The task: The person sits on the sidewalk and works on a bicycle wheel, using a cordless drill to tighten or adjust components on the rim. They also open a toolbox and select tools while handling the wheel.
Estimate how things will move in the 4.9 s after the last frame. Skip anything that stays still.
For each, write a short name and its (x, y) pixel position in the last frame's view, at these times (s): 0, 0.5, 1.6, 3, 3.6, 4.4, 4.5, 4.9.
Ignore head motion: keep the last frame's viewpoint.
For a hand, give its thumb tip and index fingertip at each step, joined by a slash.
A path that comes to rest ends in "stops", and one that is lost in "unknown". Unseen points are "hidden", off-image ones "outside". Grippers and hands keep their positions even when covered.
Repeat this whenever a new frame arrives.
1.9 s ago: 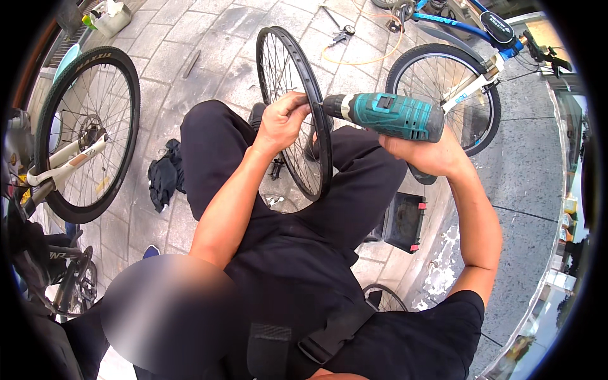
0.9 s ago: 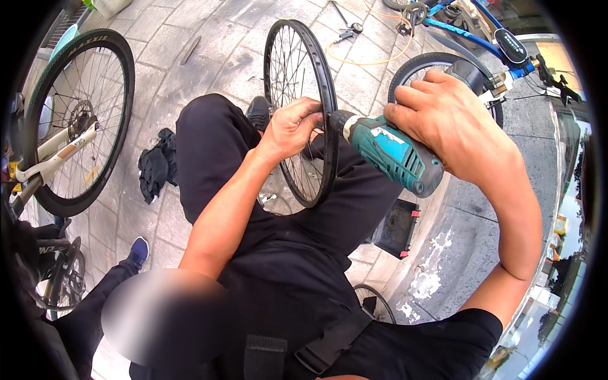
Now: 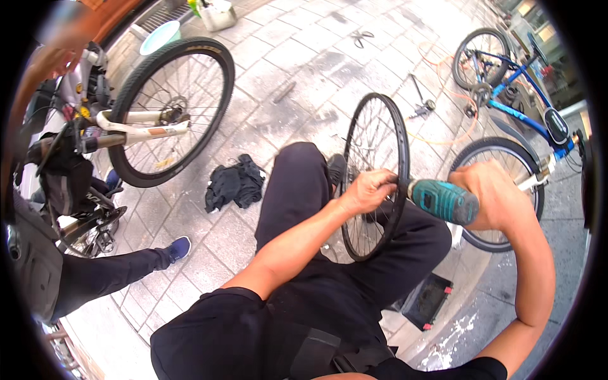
teal cordless drill: (443, 200) (436, 190) (432, 184) (451, 167) (473, 183) (460, 212) (460, 212) (461, 198)
black spoked wheel without tire: (375, 174) (363, 176) (364, 176) (370, 177) (378, 185) stops
left hand: (387, 185)/(391, 182) (387, 183)/(391, 176) (384, 178)/(389, 173) (379, 178)/(381, 166) (391, 179)/(396, 177) stops
right hand: (456, 208)/(461, 195) (454, 210)/(457, 195) (449, 206)/(453, 190) (452, 192)/(444, 176) (466, 206)/(462, 188) (444, 232)/(442, 220) (444, 232)/(442, 221) (450, 222)/(447, 213)

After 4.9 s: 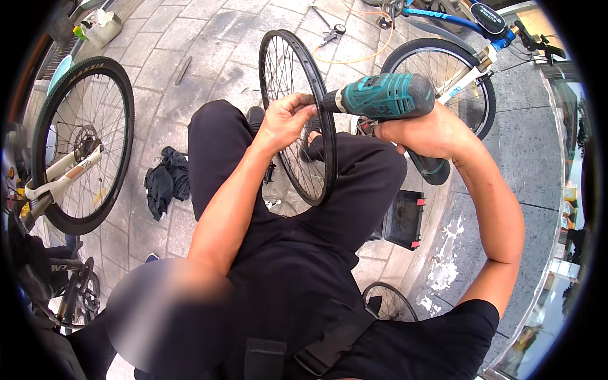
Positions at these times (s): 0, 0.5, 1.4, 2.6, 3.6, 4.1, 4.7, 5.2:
teal cordless drill: (389, 98) (380, 82) (378, 79) (377, 82) (382, 86) (381, 87) (382, 67) (393, 104)
left hand: (316, 108)/(317, 103) (314, 111)/(315, 105) (317, 110)/(317, 106) (314, 112)/(312, 111) (311, 117)/(312, 115) (280, 81)/(273, 75) (307, 109)/(311, 103) (312, 109)/(314, 103)
right hand: (386, 129)/(379, 120) (385, 120)/(388, 114) (384, 115)/(381, 106) (389, 115)/(391, 114) (387, 119)/(386, 113) (385, 121)/(381, 114) (385, 103)/(384, 96) (389, 136)/(385, 127)

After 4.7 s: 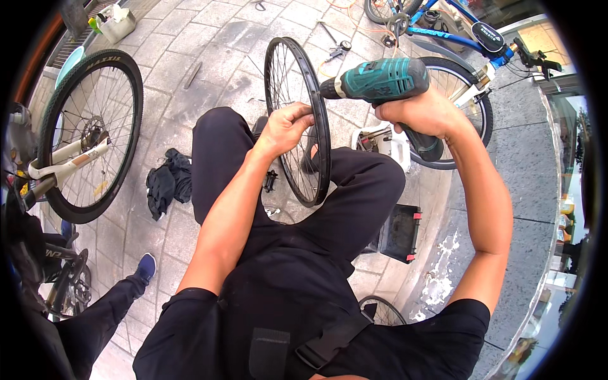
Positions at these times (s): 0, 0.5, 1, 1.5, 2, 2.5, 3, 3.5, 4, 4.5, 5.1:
teal cordless drill: (385, 81) (393, 116) (393, 113) (391, 116) (392, 117) (386, 106) (376, 93) (372, 96) (363, 86) (356, 80) (358, 83)
left hand: (313, 118)/(316, 113) (317, 119)/(319, 113) (318, 117)/(319, 112) (317, 116)/(319, 111) (318, 116)/(320, 110) (321, 117)/(322, 112) (323, 120)/(325, 114) (330, 121)/(333, 116) (321, 115)/(325, 113) (317, 113)/(321, 111) (316, 116)/(318, 113)
right hand: (386, 114)/(385, 107) (388, 144)/(385, 137) (387, 142)/(384, 134) (387, 141)/(385, 134) (386, 140)/(382, 129) (390, 133)/(377, 117) (388, 124)/(383, 118) (391, 125)/(370, 103) (380, 116)/(372, 105) (380, 112)/(364, 101) (378, 115)/(363, 104)

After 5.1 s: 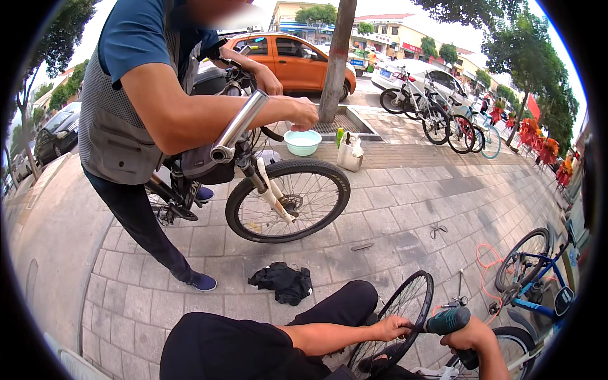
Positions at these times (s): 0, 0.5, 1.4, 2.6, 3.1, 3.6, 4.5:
teal cordless drill: (447, 321) (451, 327) (459, 327) (449, 332) (453, 328) (456, 332) (458, 334)
left hand: (408, 332)/(411, 332) (401, 314)/(403, 314) (399, 329)/(403, 329) (409, 331)/(413, 328) (410, 332)/(415, 331) stops
right hand: (444, 344)/(441, 335) (447, 345)/(448, 340) (445, 344)/(447, 341) (447, 347)/(453, 338) (451, 342)/(453, 335) (451, 346)/(452, 339) (455, 349)/(456, 338)

